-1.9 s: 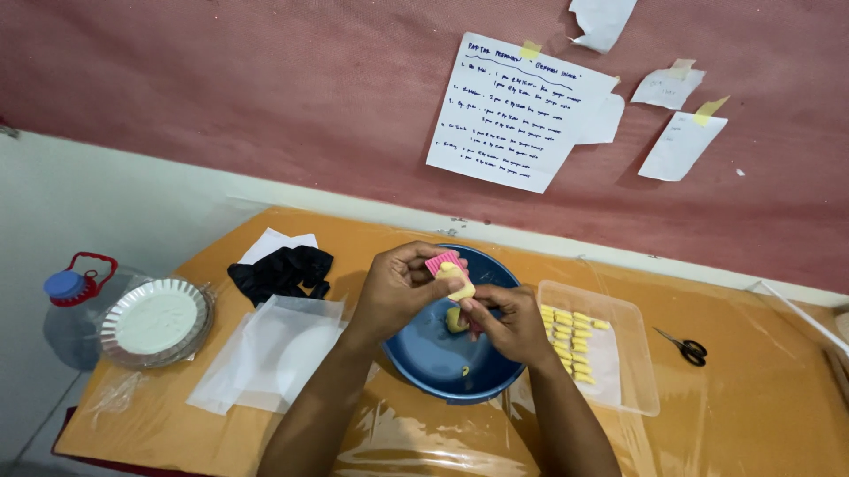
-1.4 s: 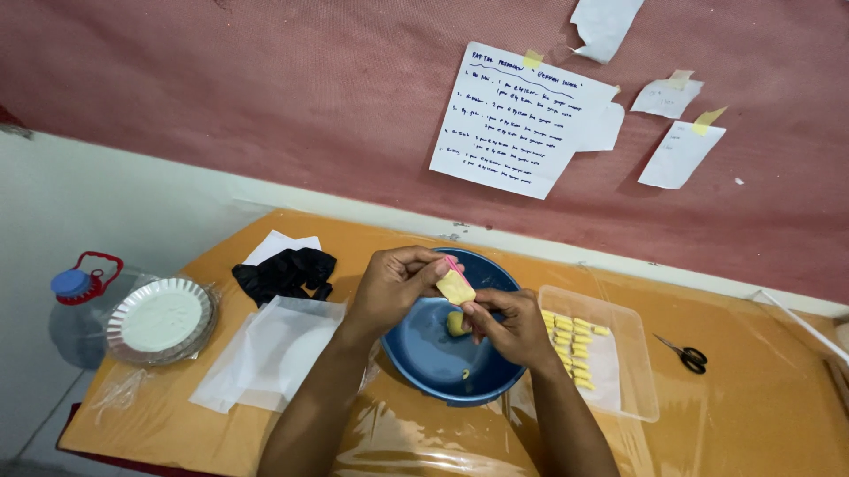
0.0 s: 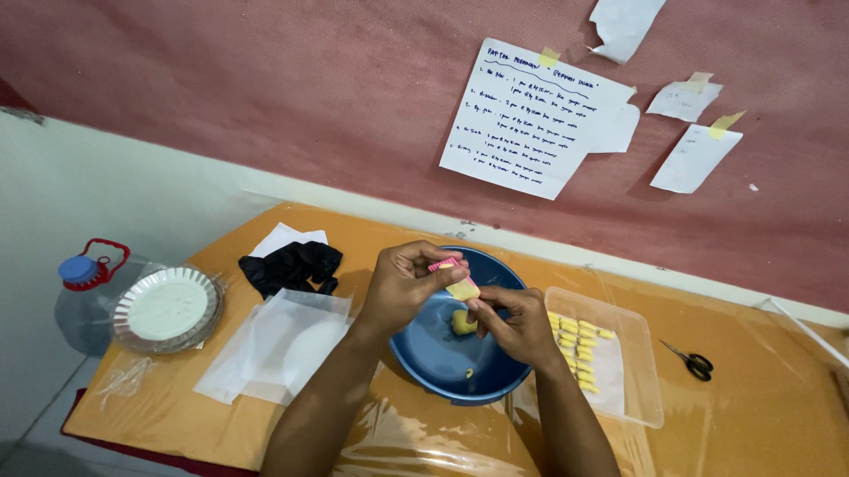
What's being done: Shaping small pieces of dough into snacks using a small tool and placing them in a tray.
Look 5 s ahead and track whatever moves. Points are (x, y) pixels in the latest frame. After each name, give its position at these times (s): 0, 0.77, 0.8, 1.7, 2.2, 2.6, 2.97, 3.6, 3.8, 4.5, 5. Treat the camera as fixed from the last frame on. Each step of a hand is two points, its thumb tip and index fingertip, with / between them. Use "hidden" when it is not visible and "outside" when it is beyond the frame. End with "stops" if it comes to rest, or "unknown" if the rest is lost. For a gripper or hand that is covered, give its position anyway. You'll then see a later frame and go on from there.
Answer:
pink ridged plastic shaping paddle: (459, 281) (460, 282) (462, 282) (467, 274) (469, 273) (468, 276) (475, 285) (478, 287) (479, 286) (492, 305) (493, 307)
small piece of yellow dough: (460, 285) (457, 285) (459, 284) (467, 273) (466, 273) (464, 275) (471, 285) (472, 287) (474, 285) (488, 309) (488, 310)
left hand: (469, 272)/(462, 253) (461, 262)/(461, 250) (462, 261)/(461, 248) (464, 263)/(460, 251) (457, 257)/(461, 254) (450, 253)/(458, 247) (444, 259)/(465, 264) (453, 272)/(465, 266) (464, 271)/(473, 269) (473, 308)/(474, 311) (478, 320)/(478, 315)
right hand: (470, 301)/(461, 297) (468, 303)/(460, 302) (469, 301)/(461, 301) (478, 292)/(469, 294) (479, 295)/(472, 295) (485, 291)/(474, 296) (498, 292)/(487, 295) (500, 294)/(489, 296) (497, 292)/(488, 292) (513, 310)/(506, 315) (512, 311)/(505, 318)

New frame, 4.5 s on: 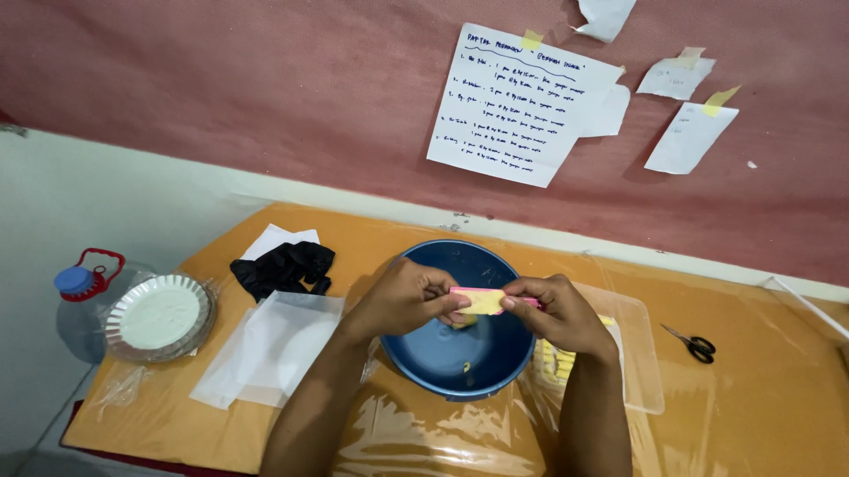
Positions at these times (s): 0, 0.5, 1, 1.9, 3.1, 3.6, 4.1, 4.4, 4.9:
pink ridged plastic shaping paddle: (483, 298) (484, 300) (486, 295) (488, 289) (470, 261) (454, 254) (447, 254) stops
small piece of yellow dough: (479, 302) (478, 304) (481, 299) (480, 287) (466, 255) (450, 248) (442, 248) stops
left hand: (463, 303)/(464, 305) (468, 314)/(467, 310) (471, 312)/(477, 300) (471, 293)/(478, 279) (465, 267)/(462, 262) (465, 258)/(456, 269) (464, 263)/(457, 265) (464, 263)/(458, 259) (460, 257)/(452, 243)
right hand: (505, 302)/(498, 308) (503, 303)/(496, 310) (507, 300)/(500, 307) (489, 300)/(502, 303) (480, 286)/(470, 294) (480, 285)/(468, 299) (474, 286)/(462, 295) stops

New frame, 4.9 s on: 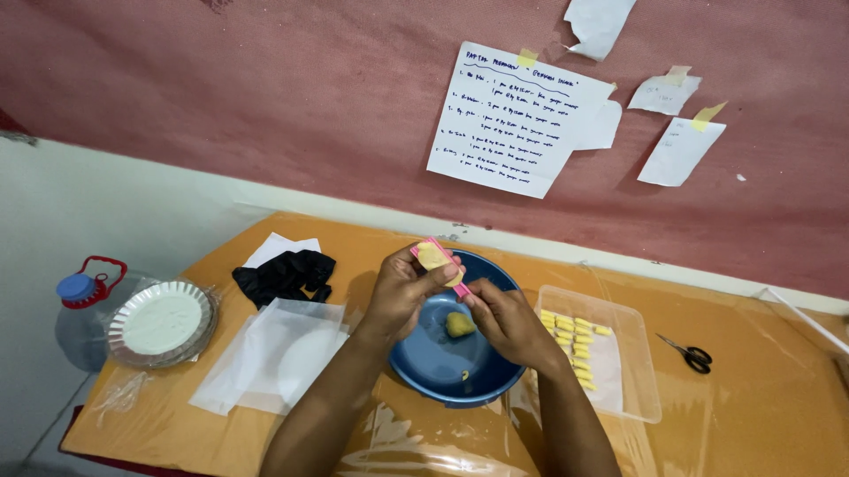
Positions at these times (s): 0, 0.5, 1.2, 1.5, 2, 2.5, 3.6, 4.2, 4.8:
pink ridged plastic shaping paddle: (443, 266) (442, 266) (448, 269) (448, 270) (444, 272) (442, 275) (492, 247) (487, 257) (479, 287)
small piece of yellow dough: (436, 260) (436, 260) (444, 265) (444, 266) (439, 270) (438, 272) (499, 234) (496, 250) (488, 285)
left hand: (458, 267)/(450, 253) (454, 262)/(448, 245) (440, 250)/(437, 232) (438, 259)/(434, 238) (428, 247)/(426, 240) (427, 245)/(430, 246) (477, 296)/(476, 265) (466, 280)/(467, 282) (449, 288)/(445, 311)
right hand: (470, 295)/(460, 304) (470, 294)/(460, 303) (474, 291)/(462, 298) (475, 293)/(463, 301) (471, 294)/(456, 300) (468, 297)/(454, 305) (479, 275)/(473, 282) (476, 288)/(480, 312) (466, 298)/(508, 244)

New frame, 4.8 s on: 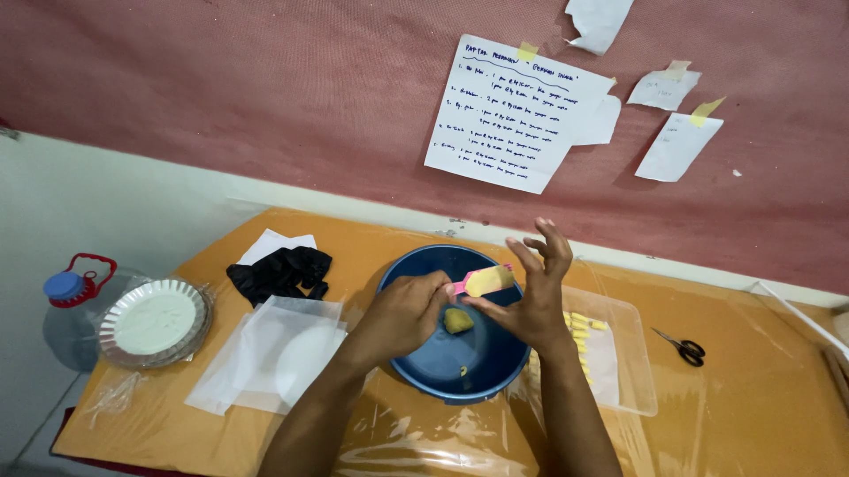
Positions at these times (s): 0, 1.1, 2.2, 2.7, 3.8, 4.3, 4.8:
pink ridged plastic shaping paddle: (478, 284) (483, 282) (482, 279) (478, 280) (474, 279) (470, 276) (476, 260)
small piece of yellow dough: (487, 281) (495, 278) (495, 276) (489, 280) (489, 278) (488, 272) (493, 256)
left hand: (448, 284)/(443, 307) (460, 290)/(454, 310) (450, 292)/(448, 303) (448, 295)/(450, 294) (441, 293)/(445, 298) (439, 288)/(440, 295) (449, 277)/(453, 280)
right hand: (464, 294)/(507, 239) (464, 290)/(503, 232) (468, 284)/(513, 221) (455, 294)/(498, 222) (467, 287)/(507, 219) (474, 284)/(507, 232) (479, 267)/(499, 267)

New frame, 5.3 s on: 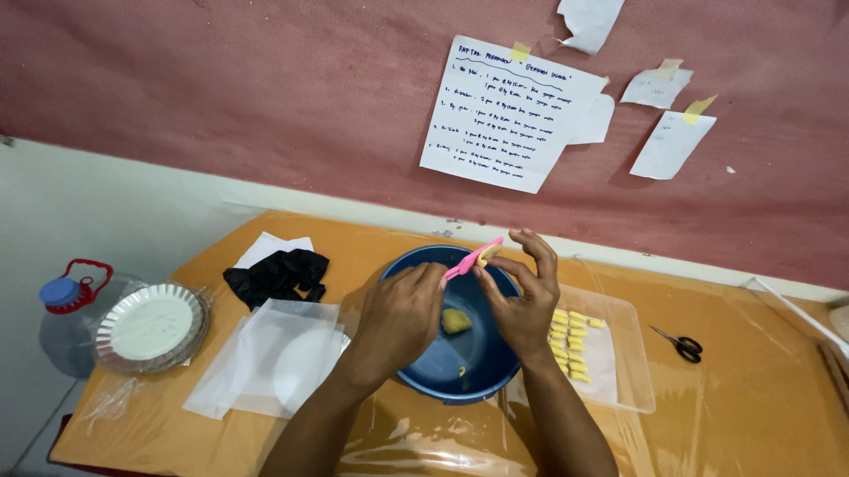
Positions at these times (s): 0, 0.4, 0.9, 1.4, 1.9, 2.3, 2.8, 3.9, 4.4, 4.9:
pink ridged plastic shaping paddle: (470, 261) (469, 261) (467, 264) (469, 267) (449, 218) (480, 249) (488, 253) (489, 258) (485, 263) (485, 266)
small piece of yellow dough: (487, 254) (486, 256) (487, 258) (490, 261) (462, 202) (491, 236) (499, 241) (500, 249) stops
left hand: (443, 277)/(448, 282) (440, 278)/(444, 284) (437, 278)/(442, 279) (439, 283)/(444, 284) (427, 247)/(444, 248) (460, 283)/(467, 282) (468, 288)/(475, 281) (475, 290)/(473, 289) (467, 298)/(467, 299) (467, 300)/(470, 299)
right hand: (477, 267)/(489, 261) (482, 265)/(495, 265) (492, 261)/(501, 260) (479, 266)/(497, 275) (545, 265)/(536, 254) (484, 274)/(536, 225) (484, 279)/(544, 229) (495, 265)/(501, 264) stops

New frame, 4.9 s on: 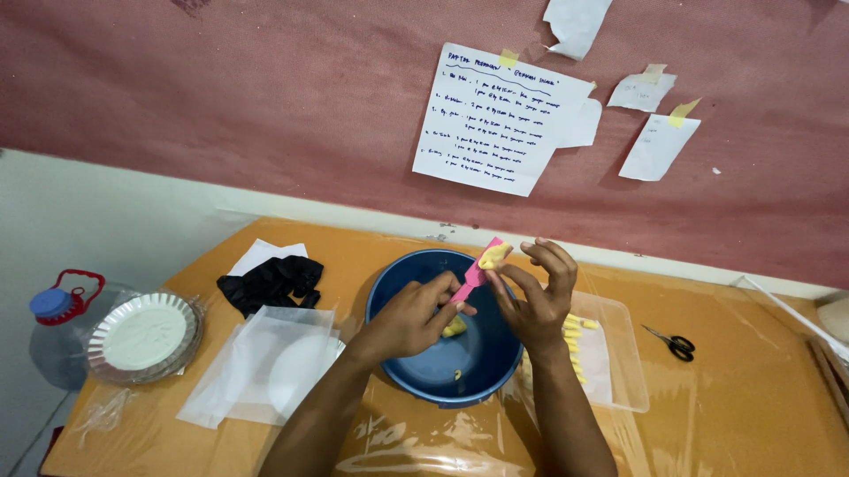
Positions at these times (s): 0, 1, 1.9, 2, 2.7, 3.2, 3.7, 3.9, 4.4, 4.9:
pink ridged plastic shaping paddle: (479, 269) (479, 272) (475, 278) (474, 277) (484, 295) (520, 322) (498, 292) (494, 289) stops
small piece of yellow dough: (494, 256) (498, 255) (497, 259) (495, 258) (515, 276) (556, 303) (593, 308) (591, 323) stops
left hand: (462, 303)/(465, 301) (459, 305)/(463, 303) (453, 312)/(459, 309) (453, 312)/(456, 309) (451, 328)/(457, 325) (481, 347)/(485, 348) (461, 323)/(466, 318) (458, 320)/(463, 313) stops
right hand: (490, 268)/(499, 268) (493, 262)/(504, 266) (497, 264)/(506, 259) (492, 263)/(504, 260) (515, 279)/(522, 272) (558, 305)/(553, 306) (595, 313)/(601, 309) (598, 328)/(602, 322) (591, 337)/(592, 328) (593, 335)/(594, 328)

